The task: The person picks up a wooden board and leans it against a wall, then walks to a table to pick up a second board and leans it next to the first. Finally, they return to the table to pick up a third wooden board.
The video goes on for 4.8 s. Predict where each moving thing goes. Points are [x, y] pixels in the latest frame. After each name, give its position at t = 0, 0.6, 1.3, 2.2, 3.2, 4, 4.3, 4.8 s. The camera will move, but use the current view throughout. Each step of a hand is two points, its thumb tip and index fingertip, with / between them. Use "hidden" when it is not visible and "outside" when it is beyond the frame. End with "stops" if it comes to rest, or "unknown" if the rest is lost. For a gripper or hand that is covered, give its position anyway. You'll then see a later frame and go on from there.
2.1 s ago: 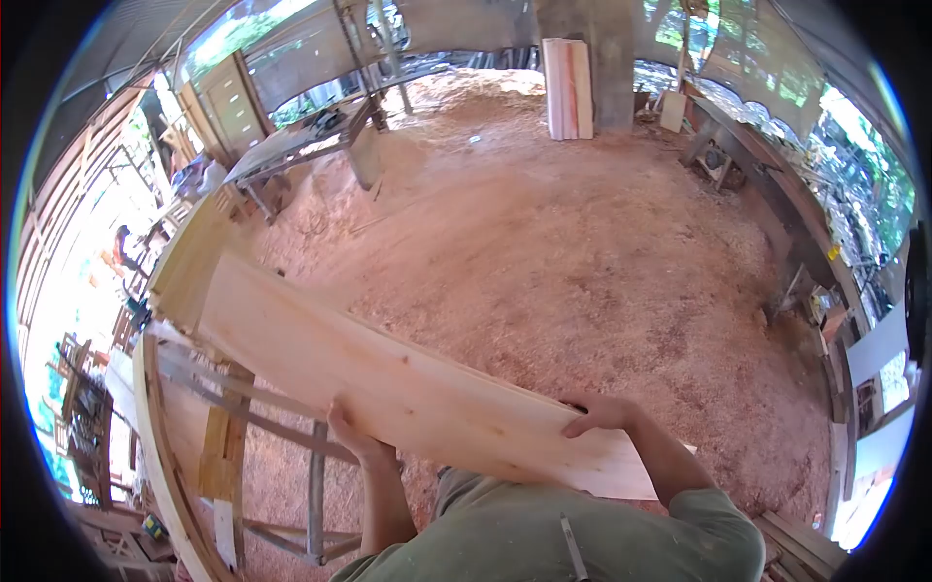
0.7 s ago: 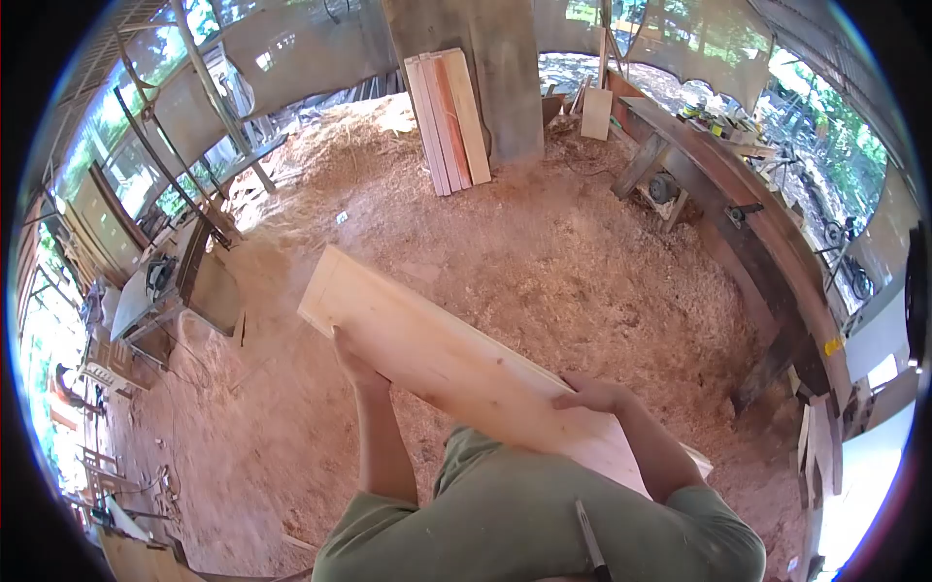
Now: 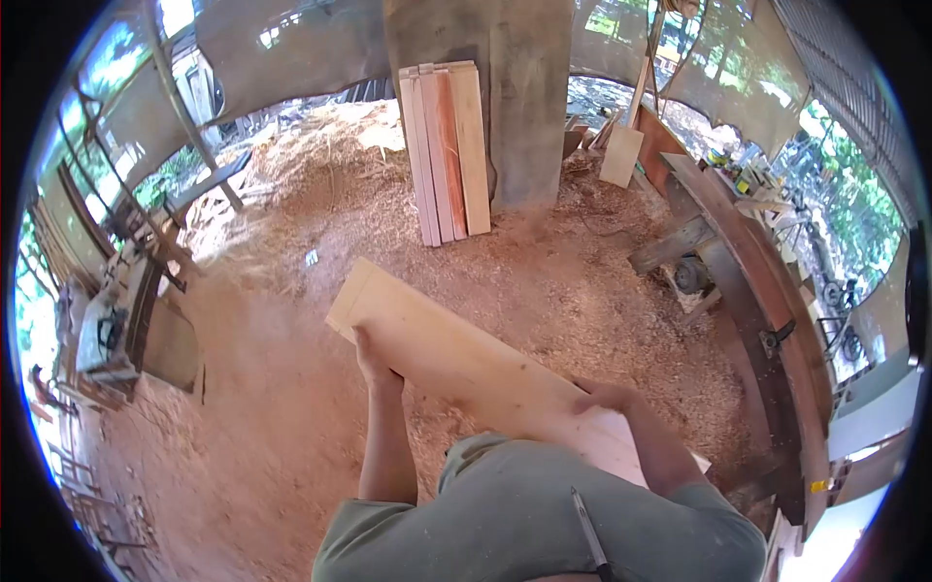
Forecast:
bundle of pale wide boards: [481, 375] [466, 221] [529, 106] [488, 138] [473, 123] [472, 119] [468, 128] [468, 128]
left hand: [354, 330]/[375, 314] [383, 174]/[392, 164] [488, 53]/[489, 58] [472, 109]/[469, 100] [466, 88]/[461, 87] [471, 90]/[463, 90] [469, 88]/[463, 89] [460, 245]/[460, 257]
right hand: [574, 412]/[565, 390] [565, 238]/[545, 226] [524, 160]/[523, 152] [497, 140]/[493, 136] [477, 116]/[479, 110] [473, 84]/[477, 87] [486, 115]/[484, 117] [547, 186]/[551, 192]

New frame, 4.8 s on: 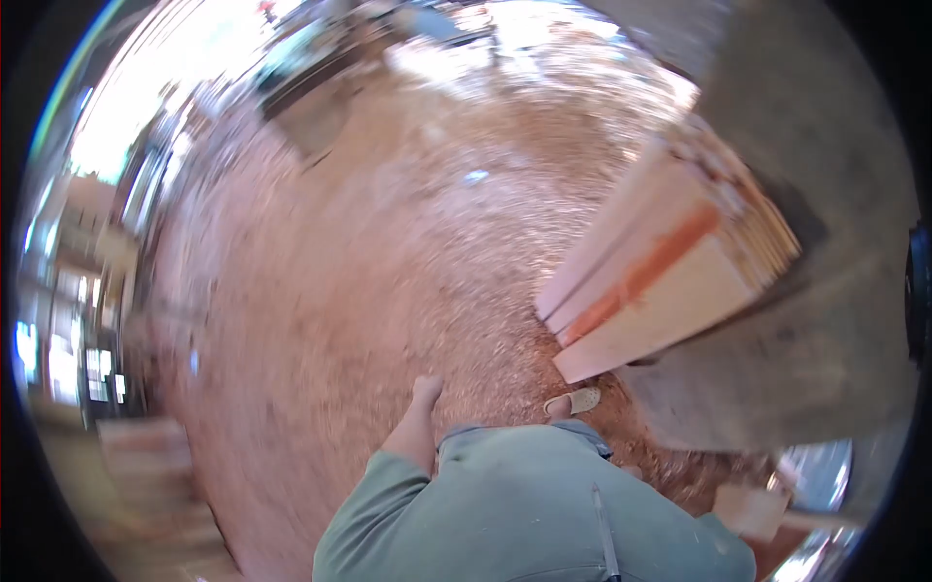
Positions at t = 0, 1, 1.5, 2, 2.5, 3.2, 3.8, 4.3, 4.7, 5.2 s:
bundle of knotty yellowish boards: hidden hidden [103, 286] [103, 286] [103, 286] [103, 286] [103, 286] [103, 288] [102, 286] [105, 316]
left hand: [446, 378]/[441, 380] [319, 502]/[327, 506] [280, 507]/[286, 505] [186, 473]/[190, 474] [125, 407]/[126, 407] [97, 381]/[95, 380] [105, 349]/[108, 349] [99, 308]/[105, 308] [99, 311]/[103, 309] [103, 346]/[110, 348]
right hand: [615, 463]/[612, 467] [369, 339]/[375, 342] [192, 436]/[195, 437] [196, 367]/[199, 370] [121, 405]/[122, 413] [106, 373]/[109, 374] [99, 339]/[98, 343] [98, 316]/[102, 315] [99, 316]/[103, 314] [99, 359]/[104, 353]

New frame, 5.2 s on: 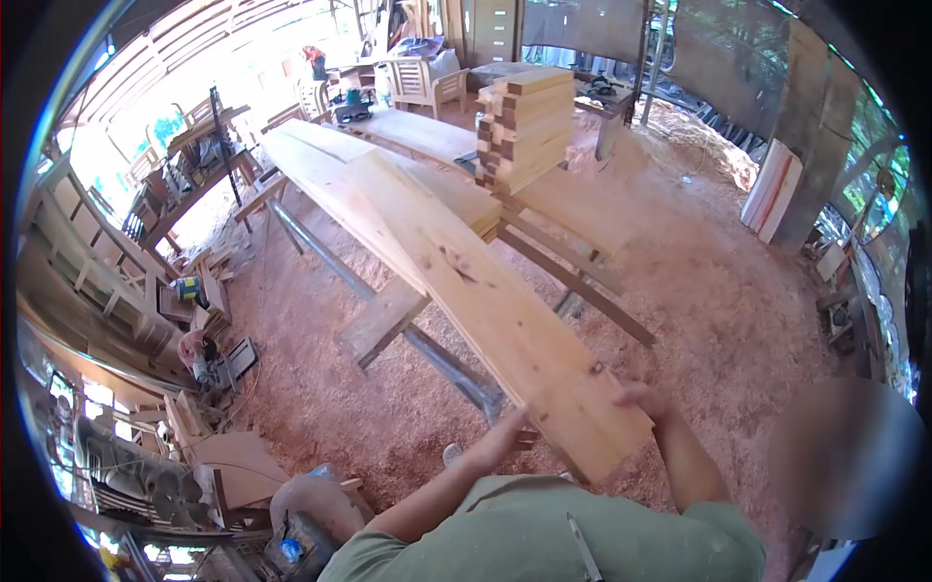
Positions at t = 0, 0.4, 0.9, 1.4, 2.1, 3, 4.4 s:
bundle of knotty yellowish boards: [473, 291] [545, 351] [527, 348] [548, 350] [691, 307] [782, 287] [793, 220]
left hand: [519, 395]/[528, 396] [513, 342]/[525, 339] [539, 370]/[545, 362] [455, 267]/[465, 270] [675, 246]/[671, 248] [768, 237]/[770, 243] [778, 186]/[778, 190]
right hand: [614, 398]/[590, 383] [688, 461]/[662, 451] [634, 421]/[622, 422] [645, 419]/[628, 408] [735, 378]/[724, 373] [804, 332]/[798, 342] [811, 244]/[808, 245]

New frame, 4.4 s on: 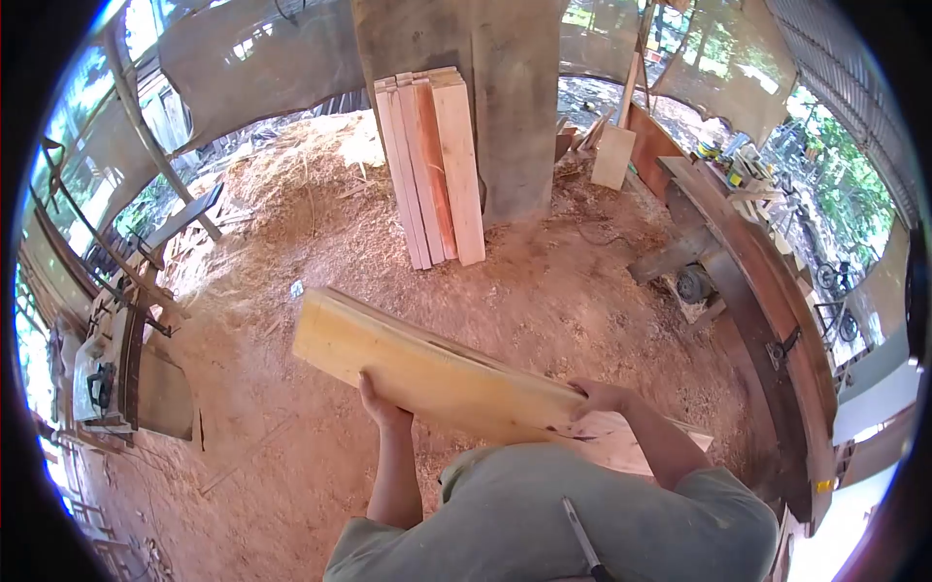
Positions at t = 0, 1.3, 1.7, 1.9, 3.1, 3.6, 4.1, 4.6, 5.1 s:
bundle of knotty yellowish boards: [481, 396] [498, 130] [481, 135] [479, 122] [457, 123] outside stops
left hand: [360, 377]/[379, 357] [489, 148]/[481, 136] [473, 157]/[469, 144] [472, 133]/[462, 121] [450, 117]/[437, 111] [439, 197]/[434, 206] [500, 320]/[508, 325] [533, 340]/[537, 319] [573, 486]/[561, 499]
right hand: [574, 417]/[569, 393] [532, 121]/[522, 115] [491, 129]/[488, 126] [491, 128]/[482, 119] [468, 123]/[474, 115] [486, 173]/[484, 178] [501, 190]/[511, 192] [532, 333]/[552, 326] [553, 506]/[563, 512]

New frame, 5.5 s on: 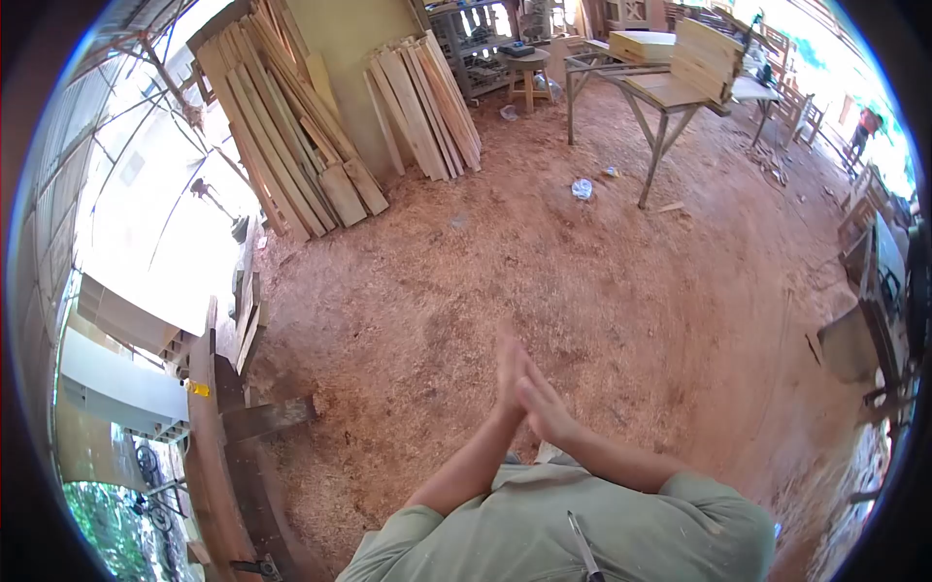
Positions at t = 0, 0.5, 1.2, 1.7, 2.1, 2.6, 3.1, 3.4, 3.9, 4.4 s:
thin dark wooden strip: hidden hidden [646, 65] [646, 65] [653, 62] [668, 74] [678, 90] stops
thin light wooden strip: hidden hidden [656, 68] [656, 68] [664, 67] [667, 68] [679, 88] stops
left hand: [506, 340]/[523, 327] [531, 186]/[525, 177] [550, 117]/[545, 120] [570, 84]/[564, 84] [587, 81]/[587, 86] [606, 75]/[610, 82] [609, 80]/[611, 89] [612, 64]/[611, 70] [617, 39]/[616, 46] [620, 40]/[619, 44]
right hand: [524, 381]/[511, 353] [524, 169]/[497, 172] [572, 97]/[573, 98] [595, 86]/[599, 94] [610, 90]/[609, 95] [615, 84]/[615, 89] [618, 90]/[618, 97] [622, 74]/[628, 80] [625, 42]/[621, 51] [629, 45]/[627, 50]

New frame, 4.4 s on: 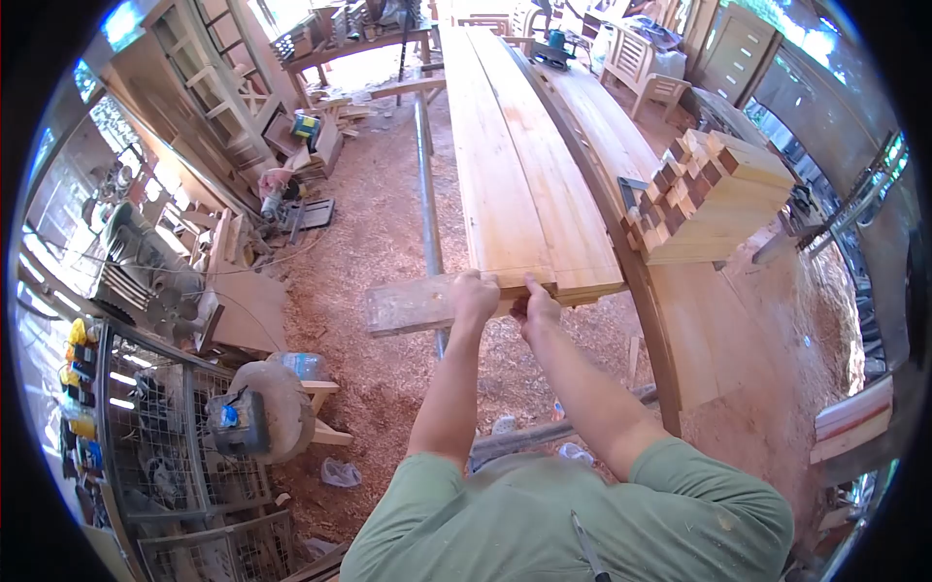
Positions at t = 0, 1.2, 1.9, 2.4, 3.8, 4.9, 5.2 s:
long wide wooden board: [488, 163] [515, 259] [543, 373] [530, 351] [604, 459] [809, 474] [822, 488]
left hand: [494, 275]/[483, 281] [526, 405]/[526, 400] [531, 408]/[541, 412] [545, 465]/[540, 458] [594, 440]/[615, 424] [820, 470]/[817, 472] [833, 478]/[829, 481]
right hand: [526, 272]/[525, 285] [578, 410]/[567, 410] outside [576, 386]/[569, 394] [636, 552]/[635, 543] [754, 570]/[742, 572] [776, 565]/[764, 568]

